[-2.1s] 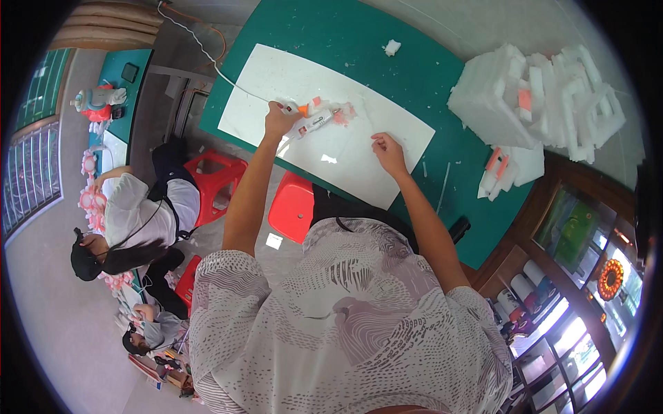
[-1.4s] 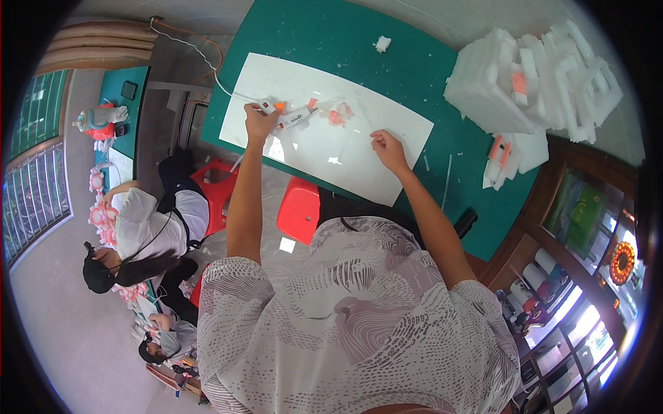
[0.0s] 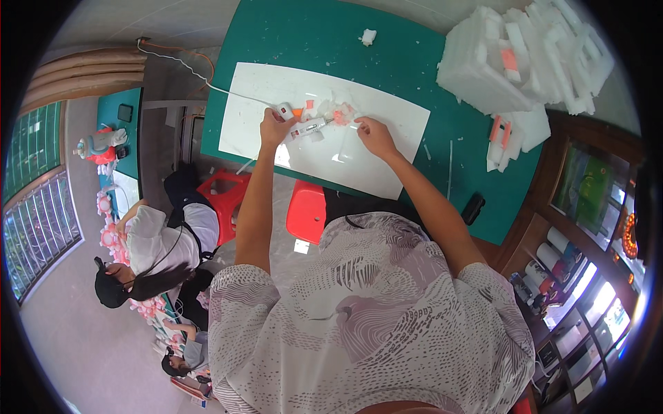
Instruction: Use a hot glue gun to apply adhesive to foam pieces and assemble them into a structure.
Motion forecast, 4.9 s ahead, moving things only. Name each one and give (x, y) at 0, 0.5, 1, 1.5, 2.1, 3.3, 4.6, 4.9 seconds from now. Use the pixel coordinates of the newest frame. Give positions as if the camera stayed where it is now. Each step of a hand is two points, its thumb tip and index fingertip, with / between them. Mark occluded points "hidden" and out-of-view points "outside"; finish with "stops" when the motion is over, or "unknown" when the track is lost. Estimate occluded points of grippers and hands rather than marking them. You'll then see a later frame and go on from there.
left hand: (298, 120)/(277, 119) (298, 122)/(279, 120) (293, 120)/(279, 118) (298, 123)/(282, 113) (292, 114)/(276, 107) (293, 111)/(275, 105) (299, 107)/(281, 99) (300, 106)/(283, 98)
right hand: (360, 131)/(356, 124) (350, 128)/(342, 121) (351, 127)/(344, 117) (349, 128)/(343, 116) (357, 133)/(354, 118) (374, 149)/(373, 137) stops

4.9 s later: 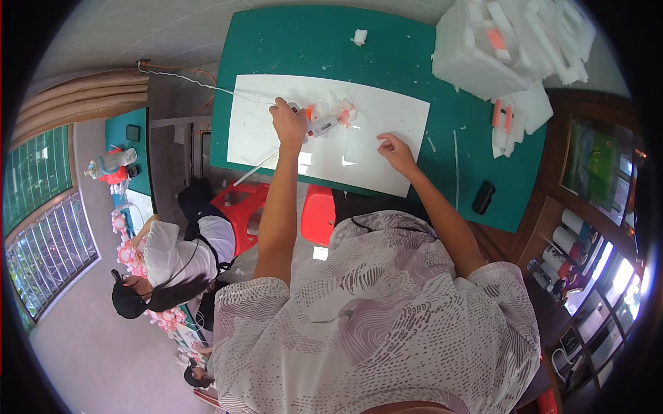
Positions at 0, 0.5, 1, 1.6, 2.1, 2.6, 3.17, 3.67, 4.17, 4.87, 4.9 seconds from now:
rectangular white foam frame: (571, 29) (571, 29) (571, 29) (571, 29) (571, 29) (571, 29) (571, 29) (556, 9) hidden (588, 163) (581, 169)
left hand: (302, 112)/(284, 106) (303, 111)/(287, 105) (305, 110)/(287, 104) (303, 106)/(286, 98) (281, 124)/(277, 124) (342, 163)/(339, 162) (355, 160)/(352, 159) (352, 165)/(349, 163) (353, 135)/(352, 131) (359, 48)/(351, 31) (361, 46)/(353, 29)
right hand: (379, 151)/(377, 139) (378, 151)/(377, 139) (379, 150)/(379, 140) (381, 151)/(380, 143) (381, 152)/(379, 145) (398, 154)/(396, 147) (526, 105)/(532, 98) unknown

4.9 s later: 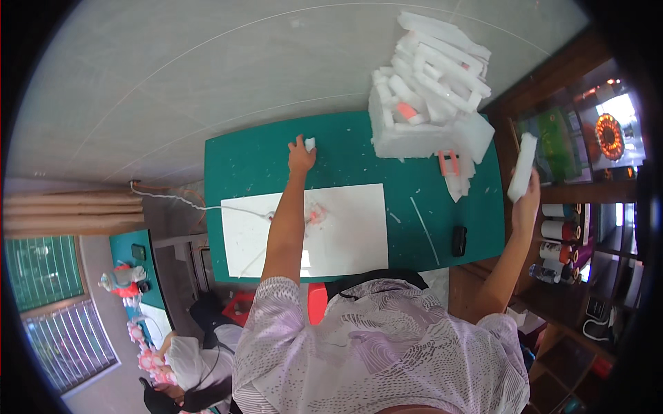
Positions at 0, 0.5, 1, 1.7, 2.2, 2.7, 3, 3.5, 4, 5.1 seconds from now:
small white foam chunk: (310, 144) (298, 190) (295, 217) hidden hidden hidden hidden hidden hidden hidden
rectangular white foam frame: (522, 167) (496, 195) (483, 187) (452, 197) (403, 222) (393, 229) (389, 251) (446, 232) (425, 233) (368, 261)
left hand: (312, 152)/(301, 139) (300, 192)/(296, 183) (296, 217)/(292, 214) (309, 233)/(307, 228) (387, 228)/(377, 211) (396, 228)/(392, 219) (388, 234)/(384, 230) (323, 214)/(321, 208) (401, 254)/(397, 245) (363, 239)/(364, 241)
right hand: (522, 171)/(526, 159) (497, 202)/(497, 191) (483, 193)/(483, 180) (459, 204)/(457, 189) (409, 226)/(417, 204) (398, 230)/(398, 213) (394, 238)/(387, 227) (443, 201)/(439, 184) (430, 199)/(433, 186) (377, 272)/(379, 258)

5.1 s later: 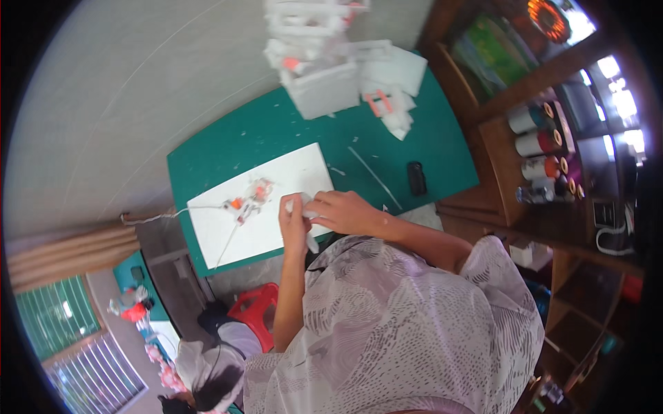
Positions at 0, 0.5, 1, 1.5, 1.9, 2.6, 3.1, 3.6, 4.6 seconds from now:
rectangular white foam frame: (307, 215) (357, 181) (285, 197) (296, 187) (279, 181) (314, 158) (282, 185) (248, 177) (219, 165)
short white foam block: hidden hidden hidden (260, 179) (265, 178) (291, 147) stops
left hand: (296, 194)/(299, 197) (254, 210)/(256, 210) (285, 202)/(285, 190) (261, 174)/(266, 174) (271, 178)/(277, 175) (261, 167)/(268, 165) (281, 177)/(283, 168) (245, 159)/(246, 153) (206, 149)/(208, 142)
right hand: (315, 223)/(312, 208) (358, 190)/(356, 182) (287, 195)/(291, 187) (285, 163)/(281, 160) (270, 182)/(276, 174) (300, 141)/(304, 138) (280, 167)/(285, 160) (286, 189)/(285, 184) (260, 192)/(254, 189)

